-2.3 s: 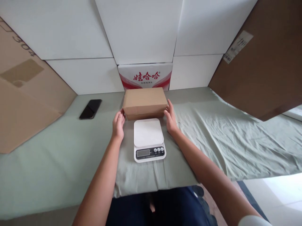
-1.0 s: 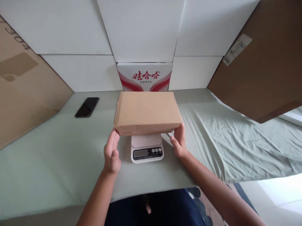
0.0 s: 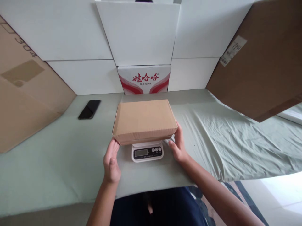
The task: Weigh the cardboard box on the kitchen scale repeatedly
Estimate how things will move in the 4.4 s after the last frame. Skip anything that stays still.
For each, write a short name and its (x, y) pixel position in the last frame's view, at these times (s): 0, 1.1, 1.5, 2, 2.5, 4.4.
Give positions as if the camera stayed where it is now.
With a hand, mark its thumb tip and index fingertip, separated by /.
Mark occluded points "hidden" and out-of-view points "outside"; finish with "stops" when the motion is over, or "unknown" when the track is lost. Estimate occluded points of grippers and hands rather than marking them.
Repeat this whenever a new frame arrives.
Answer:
small brown cardboard box: (145, 121) (145, 121) (144, 121) (145, 110) (145, 104) (145, 117)
left hand: (111, 158)/(114, 137) (107, 156)/(113, 136) (106, 156)/(114, 135) (108, 137)/(113, 122) (124, 113)/(127, 113) (119, 144)/(123, 129)
right hand: (170, 142)/(175, 122) (175, 136)/(176, 119) (174, 137)/(175, 119) (171, 126)/(177, 104) (161, 111)/(164, 100) (167, 132)/(174, 114)

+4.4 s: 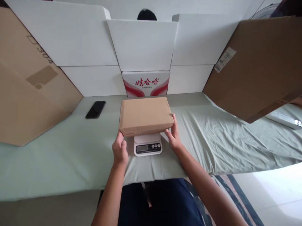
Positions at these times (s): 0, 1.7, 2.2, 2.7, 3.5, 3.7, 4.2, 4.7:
small brown cardboard box: (146, 116) (146, 104) (144, 106) (144, 103) (146, 120) (148, 120) (147, 121) (145, 105)
right hand: (165, 130)/(171, 115) (161, 110)/(164, 101) (162, 112)/(166, 103) (158, 117)/(163, 103) (167, 139)/(172, 122) (169, 138)/(174, 121) (168, 137)/(174, 118) (159, 113)/(164, 100)

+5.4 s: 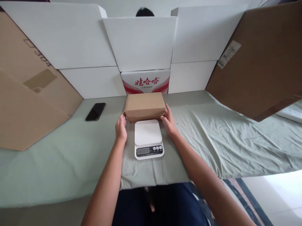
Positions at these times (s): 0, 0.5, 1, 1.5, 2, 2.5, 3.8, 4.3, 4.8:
small brown cardboard box: (145, 107) (145, 103) (144, 114) (146, 122) (147, 121) (146, 102) (147, 106) (145, 101) (149, 119)
left hand: (121, 115)/(125, 112) (123, 117)/(124, 111) (120, 149)/(117, 135) (121, 150)/(119, 138) (125, 149)/(121, 135) (128, 116)/(128, 110) (129, 118)/(130, 114) (123, 119)/(124, 111) (121, 147)/(123, 137)
right hand: (161, 116)/(166, 104) (161, 116)/(165, 102) (164, 137)/(173, 117) (166, 142)/(174, 124) (169, 138)/(174, 121) (161, 116)/(168, 101) (160, 117)/(162, 107) (161, 122)/(167, 105) (169, 141)/(175, 125)

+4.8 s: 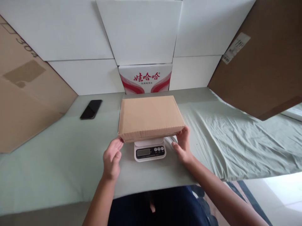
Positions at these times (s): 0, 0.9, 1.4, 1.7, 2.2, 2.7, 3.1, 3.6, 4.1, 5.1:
small brown cardboard box: (150, 118) (148, 121) (148, 121) (148, 120) (147, 102) (147, 104) (147, 104) (146, 99) (149, 117) (149, 122)
left hand: (120, 149)/(121, 137) (118, 145)/(120, 134) (120, 147)/(122, 134) (118, 147)/(120, 135) (126, 114)/(127, 110) (120, 116)/(121, 109) (128, 117)/(130, 110) (127, 119)/(128, 108) (123, 148)/(126, 133) (121, 150)/(121, 135)
right hand: (173, 142)/(178, 125) (172, 140)/(178, 120) (172, 139)/(179, 119) (173, 138)/(179, 118) (165, 110)/(169, 98) (166, 110)/(171, 99) (163, 112)/(164, 101) (163, 114)/(167, 99) (173, 138)/(178, 119) (178, 136)/(181, 118)

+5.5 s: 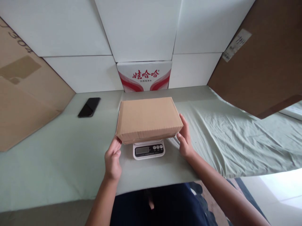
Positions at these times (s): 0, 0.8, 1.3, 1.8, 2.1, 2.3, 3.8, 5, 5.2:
small brown cardboard box: (149, 120) (149, 120) (149, 119) (149, 120) (149, 119) (150, 103) (145, 100) stops
left hand: (120, 148)/(120, 132) (119, 147)/(118, 132) (120, 148)/(119, 133) (121, 148)/(121, 133) (121, 148)/(121, 134) (120, 127)/(121, 115) (120, 106)/(124, 104) (125, 107)/(128, 106) (127, 109)/(127, 107)
right hand: (177, 134)/(180, 115) (177, 132)/(177, 116) (177, 133)/(175, 117) (177, 132)/(176, 116) (175, 134)/(176, 116) (177, 116)/(179, 97) (164, 101)/(164, 92) (162, 101)/(163, 94) (160, 103)/(163, 94)

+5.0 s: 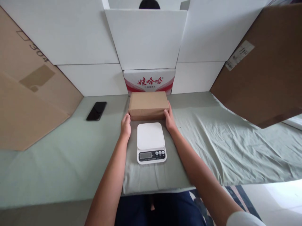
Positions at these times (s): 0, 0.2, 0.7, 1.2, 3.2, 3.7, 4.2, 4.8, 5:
left hand: (130, 113)/(132, 111) (131, 115)/(131, 112) (134, 115)/(133, 111) (136, 116)/(133, 111) (134, 117)/(133, 116) stops
right hand: (165, 109)/(166, 100) (163, 110)/(166, 101) (159, 112)/(166, 102) stops

